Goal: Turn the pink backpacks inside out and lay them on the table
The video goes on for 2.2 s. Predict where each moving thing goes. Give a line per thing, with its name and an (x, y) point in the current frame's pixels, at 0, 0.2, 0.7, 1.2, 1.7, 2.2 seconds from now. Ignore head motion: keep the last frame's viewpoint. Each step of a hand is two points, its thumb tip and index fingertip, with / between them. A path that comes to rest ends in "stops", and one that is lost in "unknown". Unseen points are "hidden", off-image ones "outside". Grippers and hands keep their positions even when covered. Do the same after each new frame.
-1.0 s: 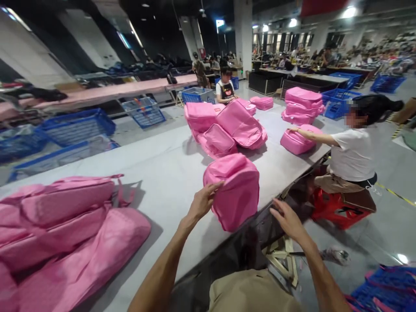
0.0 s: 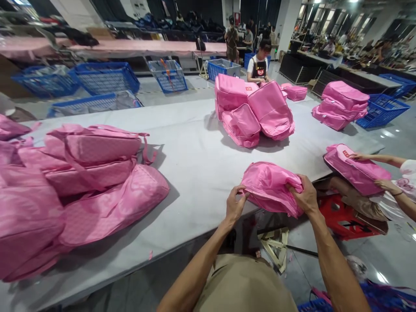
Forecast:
pink backpack: (272, 188) (270, 191) (270, 191) (265, 184) (264, 185) (257, 195)
left hand: (248, 192)/(245, 189) (249, 197)/(244, 192) (250, 199)/(246, 193) (257, 195)/(252, 186) (242, 210)/(245, 213) (249, 232)/(248, 227)
right hand: (288, 183)/(292, 178) (289, 188)/(295, 182) (291, 191)/(296, 184) (278, 176)/(283, 173) (278, 162)/(281, 161) (280, 157)/(283, 157)

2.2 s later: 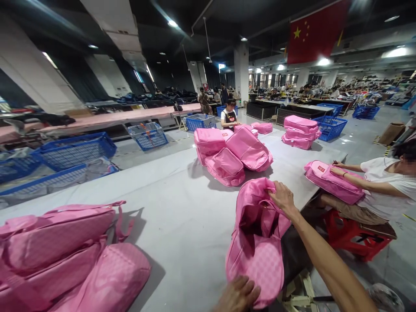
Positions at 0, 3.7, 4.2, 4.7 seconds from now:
pink backpack: (257, 241) hidden (361, 290) (375, 311)

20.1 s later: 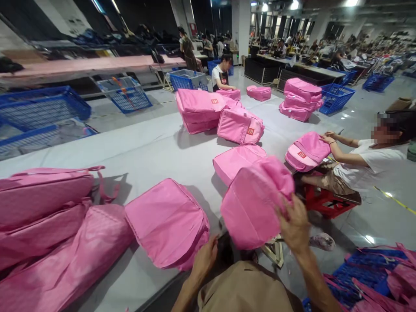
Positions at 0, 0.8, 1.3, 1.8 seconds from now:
pink backpack: (257, 202) (251, 211) (258, 220) (261, 223)
right hand: (281, 207)/(281, 196) (254, 199)/(260, 190) (264, 212)/(270, 203) (273, 218)/(278, 206)

